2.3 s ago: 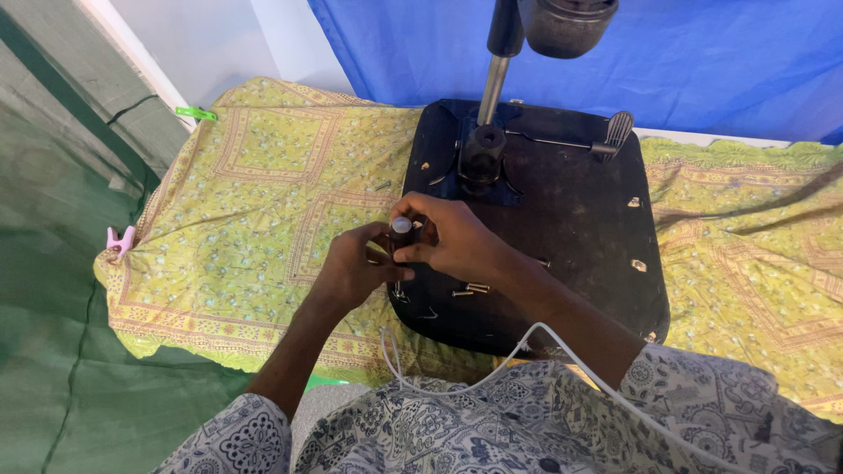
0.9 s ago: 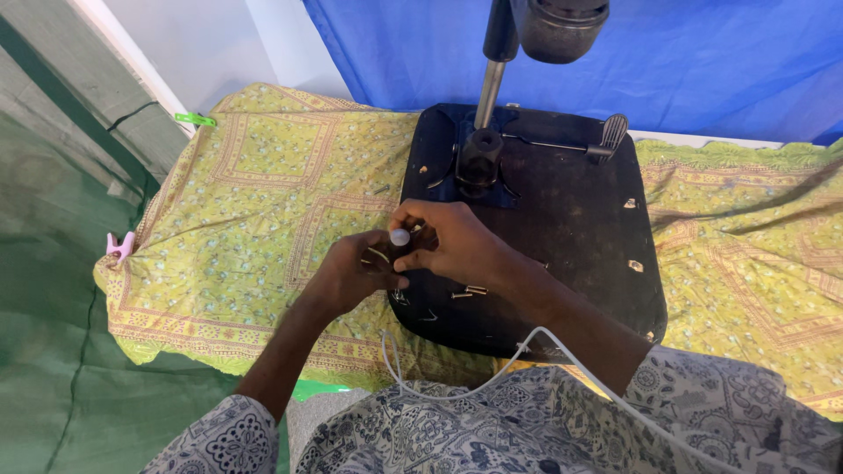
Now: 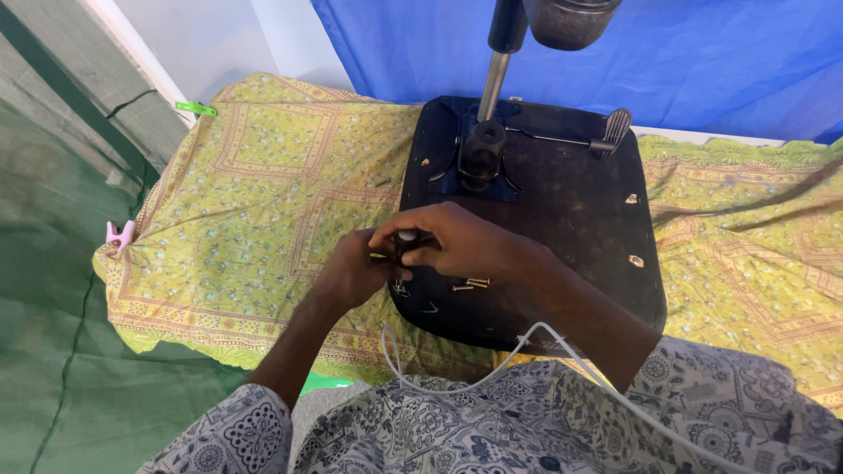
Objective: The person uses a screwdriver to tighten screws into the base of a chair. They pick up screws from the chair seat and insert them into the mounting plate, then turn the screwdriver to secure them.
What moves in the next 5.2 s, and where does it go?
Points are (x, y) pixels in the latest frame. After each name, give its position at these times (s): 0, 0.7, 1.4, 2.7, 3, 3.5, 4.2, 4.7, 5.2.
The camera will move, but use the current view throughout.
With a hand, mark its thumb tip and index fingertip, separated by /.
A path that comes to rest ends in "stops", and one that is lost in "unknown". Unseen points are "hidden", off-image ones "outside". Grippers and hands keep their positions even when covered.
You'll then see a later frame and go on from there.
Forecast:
dark-handled screwdriver: (404, 248) (400, 239) (405, 241) (422, 254) (511, 234) (586, 278) (589, 283) (592, 281) (595, 280)
brass screw: hidden hidden hidden hidden hidden hidden (383, 219) (392, 214) (408, 217)
left hand: (407, 277)/(404, 260) (400, 274)/(410, 248) (408, 276)/(404, 243) (402, 282)/(408, 254) (435, 295)/(436, 274) (489, 291)/(484, 283) (392, 211)/(395, 211) (400, 214)/(391, 202) (416, 221)/(411, 212)
right hand: (406, 262)/(375, 241) (398, 253)/(394, 225) (401, 261)/(412, 232) (401, 279)/(431, 240) (511, 223)/(545, 220) (576, 312)/(608, 300) (581, 316)/(609, 306) (584, 312)/(611, 304) (587, 313)/(616, 303)

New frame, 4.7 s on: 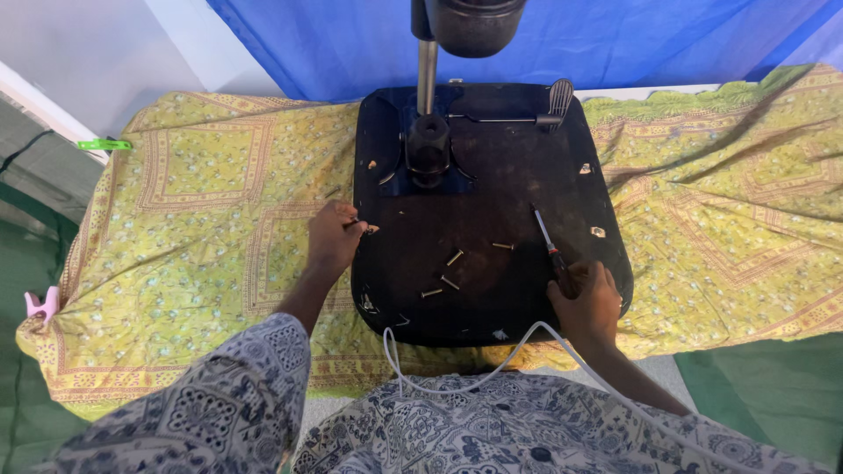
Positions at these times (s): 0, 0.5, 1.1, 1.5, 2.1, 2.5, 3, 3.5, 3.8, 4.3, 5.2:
dark-handled screwdriver: (555, 254) (557, 253) (483, 180) (405, 190) (383, 189) (373, 173) (366, 169) (361, 166) (356, 172) stops
brass screw: (354, 224) (370, 224) (374, 224) (373, 226) (379, 230) (372, 226) (364, 229) stops
left hand: (362, 223)/(351, 211) (379, 226)/(372, 218) (379, 228)/(373, 222) (379, 231)/(370, 225) (379, 233)/(373, 226) (385, 232)/(369, 215) (375, 197)/(362, 185) (377, 196)/(366, 175) (372, 201)/(366, 169) (372, 199)/(362, 167) (375, 197)/(354, 182)
right hand: (553, 284)/(576, 272) (556, 285)/(580, 271) (489, 190)/(510, 163) (408, 192)/(421, 163) (373, 201)/(391, 165) (348, 179)/(377, 158) (351, 163)/(337, 129) (353, 178)/(365, 149) (352, 180)/(333, 156) (351, 176)/(333, 146) (349, 183)/(352, 156)

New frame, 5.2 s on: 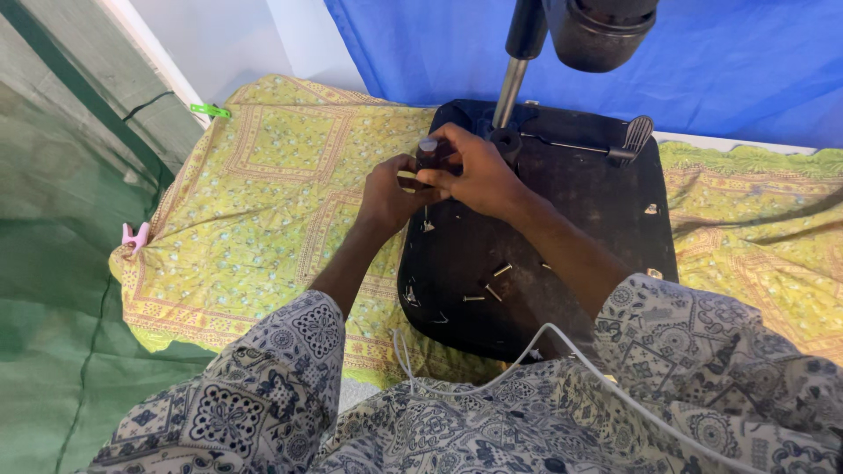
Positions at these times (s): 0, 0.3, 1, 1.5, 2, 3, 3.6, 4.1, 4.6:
right hand: (422, 178)/(430, 153) (428, 170)/(418, 136) (427, 171)/(429, 146) (430, 175)/(424, 144) (436, 169)/(428, 151) (432, 186)/(433, 143) (433, 176)/(430, 149) (440, 176)/(436, 135) (437, 178)/(433, 142)

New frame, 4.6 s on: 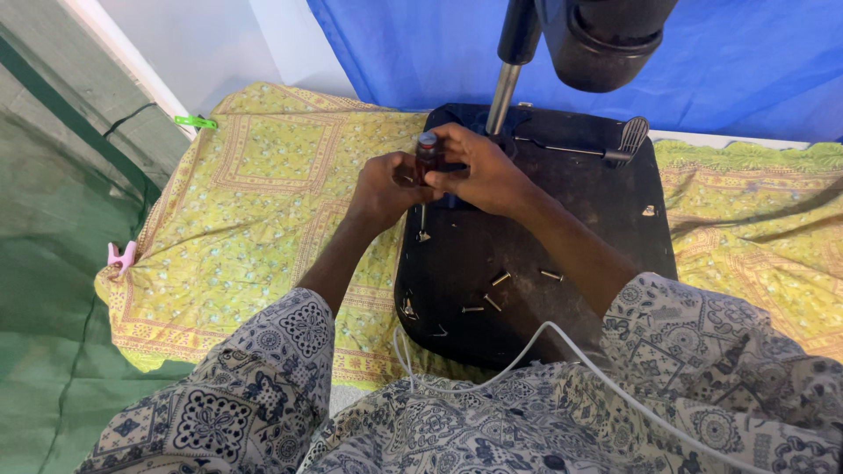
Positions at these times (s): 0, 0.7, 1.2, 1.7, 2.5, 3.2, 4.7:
right hand: (432, 181)/(428, 146) (431, 180)/(417, 145) (426, 187)/(425, 145) (439, 187)/(442, 156) (433, 175)/(427, 148) (428, 177)/(438, 144) (432, 185)/(412, 144)

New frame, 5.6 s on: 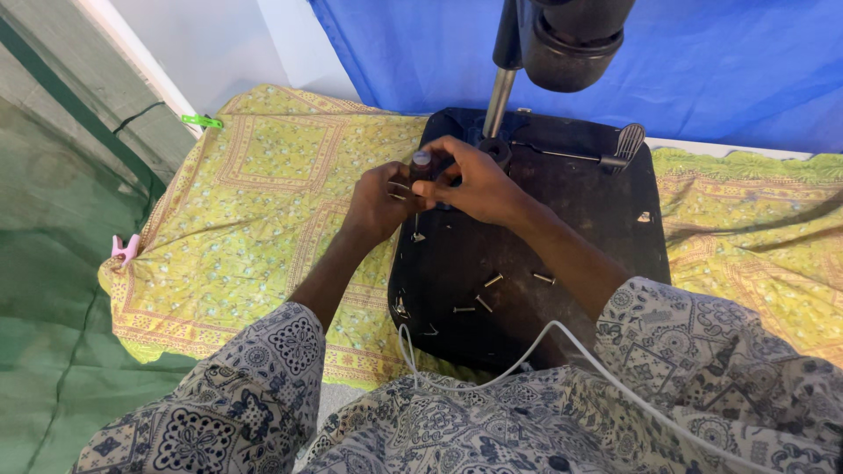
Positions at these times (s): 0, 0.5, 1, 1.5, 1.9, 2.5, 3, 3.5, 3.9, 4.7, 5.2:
left hand: (431, 203)/(416, 183) (434, 202)/(417, 184) (440, 204)/(420, 184) (436, 206)/(420, 185) (433, 202)/(423, 188) (439, 205)/(421, 168) (436, 203)/(426, 166) (436, 207)/(423, 167) (429, 197)/(423, 162) (435, 203)/(419, 166) (435, 206)/(420, 170)
right hand: (421, 190)/(425, 159) (419, 182)/(432, 154) (426, 184)/(432, 161) (422, 193)/(431, 161) (424, 183)/(413, 153) (422, 194)/(426, 159) (427, 181)/(427, 152) (425, 181)/(424, 149) (422, 181)/(416, 143) (415, 190)/(429, 158) (414, 193)/(423, 153)

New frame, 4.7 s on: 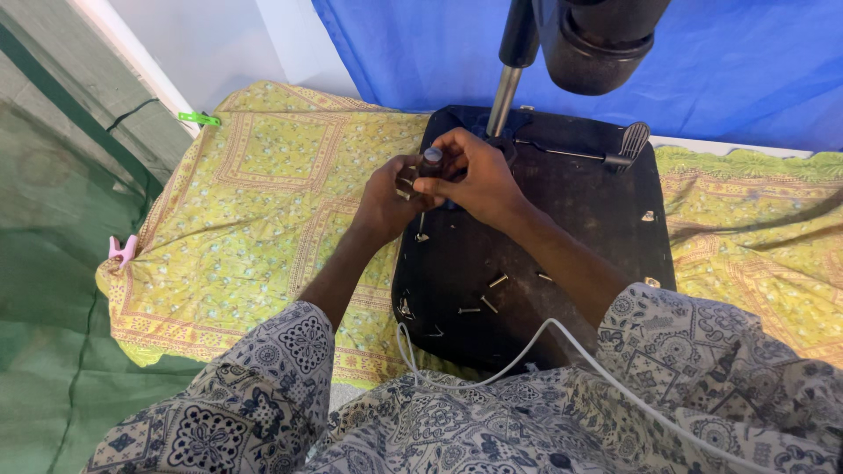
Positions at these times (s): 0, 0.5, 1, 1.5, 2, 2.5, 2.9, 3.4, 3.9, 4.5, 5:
left hand: (438, 201)/(422, 165) (438, 204)/(424, 168) (438, 201)/(426, 174) (433, 201)/(422, 181) (437, 201)/(418, 185) (443, 202)/(422, 182) (444, 205)/(427, 184) (445, 205)/(422, 165) (446, 207)/(420, 160) stops

